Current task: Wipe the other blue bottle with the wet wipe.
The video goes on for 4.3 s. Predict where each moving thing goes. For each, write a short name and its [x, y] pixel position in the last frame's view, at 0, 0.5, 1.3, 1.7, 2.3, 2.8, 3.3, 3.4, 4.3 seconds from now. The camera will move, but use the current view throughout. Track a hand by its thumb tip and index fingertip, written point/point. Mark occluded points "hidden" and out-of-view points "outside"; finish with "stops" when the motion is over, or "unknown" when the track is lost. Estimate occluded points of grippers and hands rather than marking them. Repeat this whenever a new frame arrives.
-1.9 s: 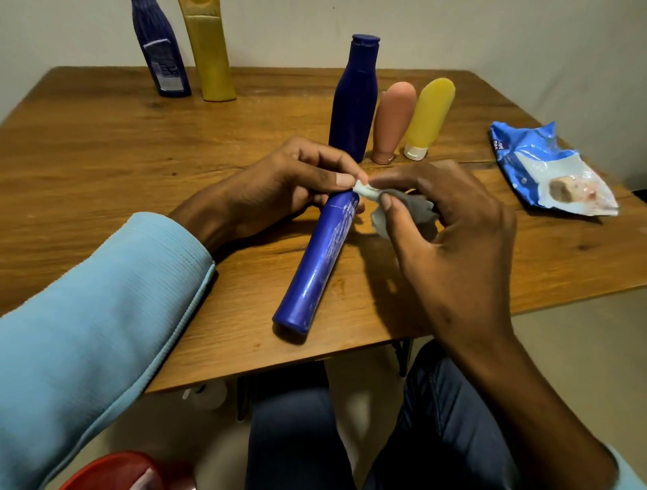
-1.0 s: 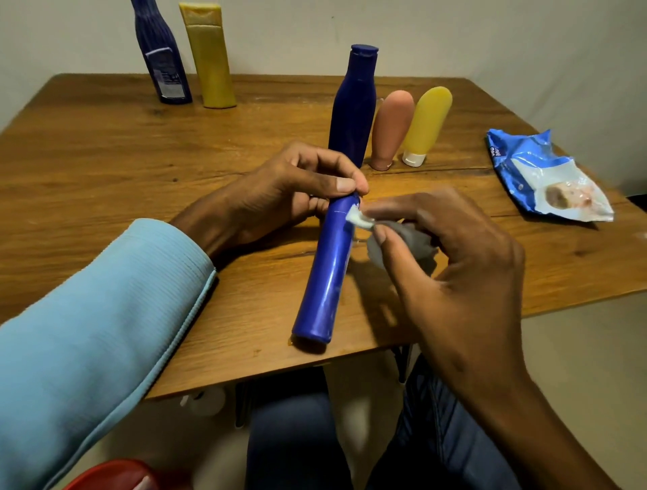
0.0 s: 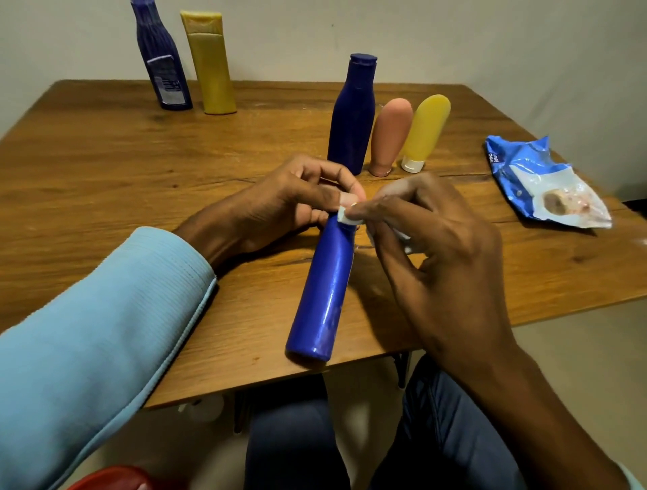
small blue bottle: [325, 285] [325, 283] [343, 285] [348, 294] [357, 289] [360, 289] [366, 295] [367, 294] hidden
white wet wipe: [364, 219] [369, 222] [401, 219] [395, 226] [376, 286] [364, 365] [367, 287] [367, 288] hidden
left hand: [346, 207]/[362, 202] [348, 207]/[362, 203] [344, 206]/[367, 203] [345, 217]/[366, 207] [346, 217]/[364, 207] [345, 218]/[363, 211] stops
right hand: [376, 225]/[359, 208] [392, 232]/[372, 214] [390, 217]/[379, 196] [381, 223]/[370, 207] [382, 288]/[361, 273] [370, 394]/[342, 383] [381, 303]/[365, 279] [388, 307]/[369, 279] unknown

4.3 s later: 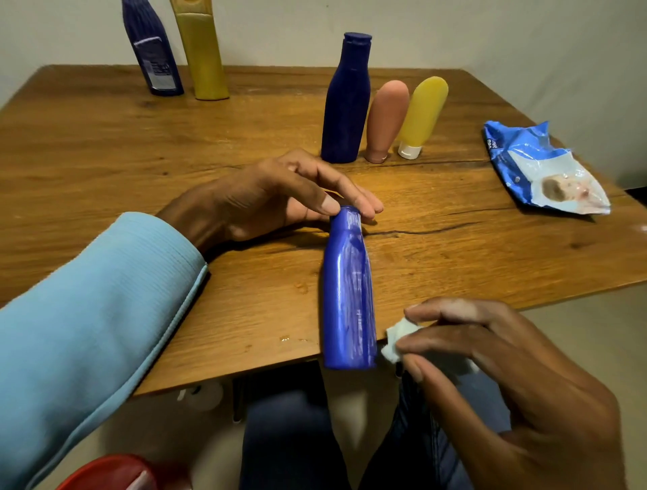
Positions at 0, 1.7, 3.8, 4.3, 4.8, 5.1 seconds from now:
white wet wipe: hidden [404, 218] [393, 237] [401, 227] [409, 218] [414, 212]

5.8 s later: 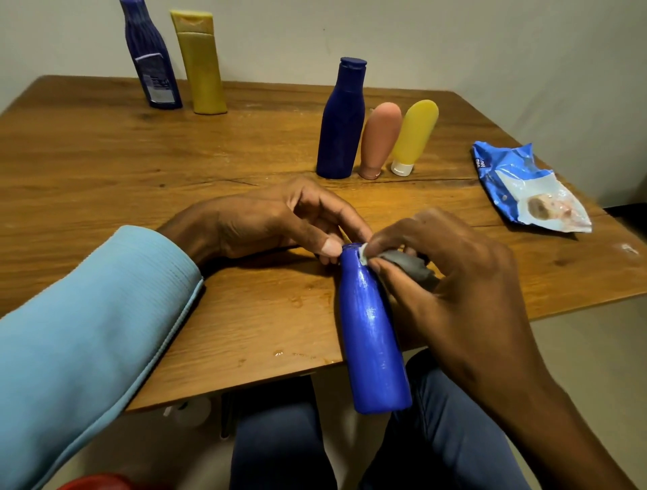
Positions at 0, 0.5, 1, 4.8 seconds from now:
small blue bottle: [370, 328] [374, 329] [382, 326] [379, 338]
white wet wipe: [399, 263] [390, 256] [440, 308] [445, 359]
left hand: [332, 249]/[362, 240] [334, 246]/[366, 239] [336, 250]/[369, 237] [345, 265]/[365, 247]
right hand: [376, 266]/[373, 253] [370, 254]/[365, 244] [425, 306]/[417, 296] [429, 364]/[409, 350]

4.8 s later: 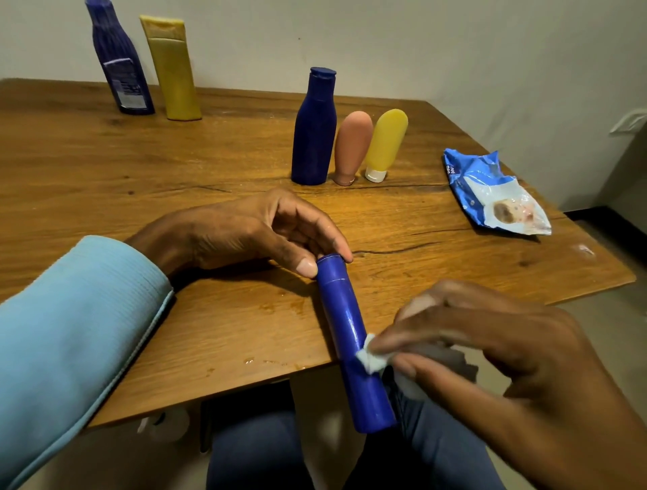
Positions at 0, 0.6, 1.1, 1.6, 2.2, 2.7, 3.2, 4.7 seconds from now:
small blue bottle: [352, 341] [351, 343] [348, 341] [355, 345] [355, 350] [352, 334] hidden [320, 350]
white wet wipe: [404, 360] [356, 263] [392, 315] [373, 287] [360, 278] [398, 330] hidden [357, 336]
right hand: [390, 365]/[370, 352] [347, 267]/[332, 252] [387, 315]/[368, 306] [369, 290]/[349, 276] [345, 272]/[326, 258] [400, 332]/[382, 321] unknown

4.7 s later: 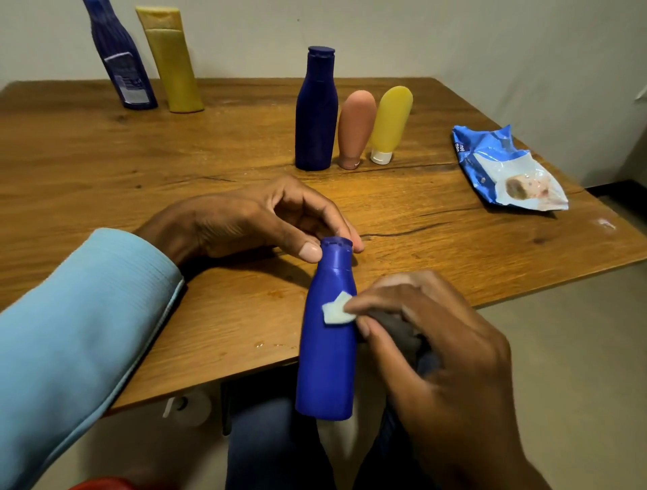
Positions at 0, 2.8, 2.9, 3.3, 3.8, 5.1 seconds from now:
small blue bottle: [329, 333] hidden hidden [353, 260] [303, 218] [266, 143]
white wet wipe: [364, 318] hidden hidden [499, 313] [350, 216] [339, 136]

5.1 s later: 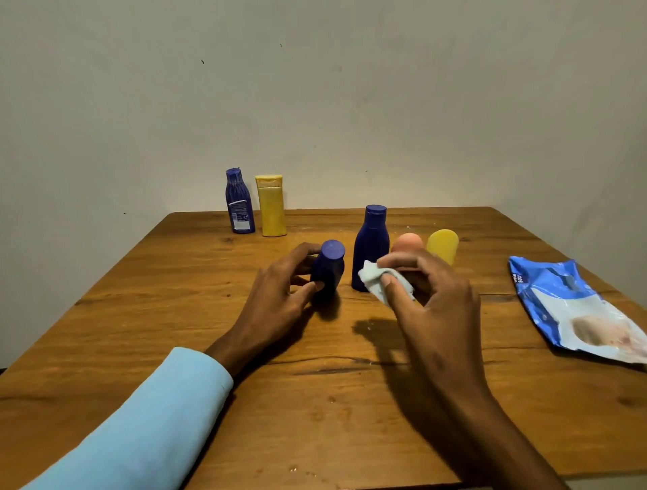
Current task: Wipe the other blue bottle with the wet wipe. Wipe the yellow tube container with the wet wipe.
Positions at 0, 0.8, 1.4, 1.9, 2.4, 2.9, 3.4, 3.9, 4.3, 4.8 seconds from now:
small blue bottle: [327, 273] [329, 272] [330, 264] [330, 252] stops
white wet wipe: [382, 280] [373, 278] [387, 310] [408, 197] [384, 204] [388, 187] [342, 211] [364, 268] [340, 318] [330, 319]
left hand: [319, 281]/[328, 251] [321, 283]/[333, 253] [321, 277]/[331, 250] [328, 262]/[331, 238] [330, 264]/[332, 240] [330, 265]/[332, 243] [329, 265]/[333, 241] [332, 267]/[336, 246] [290, 253]/[296, 225] [261, 184]/[262, 176]
right hand: [383, 278]/[381, 260] [368, 286]/[364, 267] [383, 317]/[373, 300] [402, 190]/[395, 180] [379, 202]/[366, 197] [374, 187]/[369, 180] [338, 211]/[327, 201] [353, 273]/[347, 257] [334, 335]/[325, 314] [331, 349]/[325, 319]

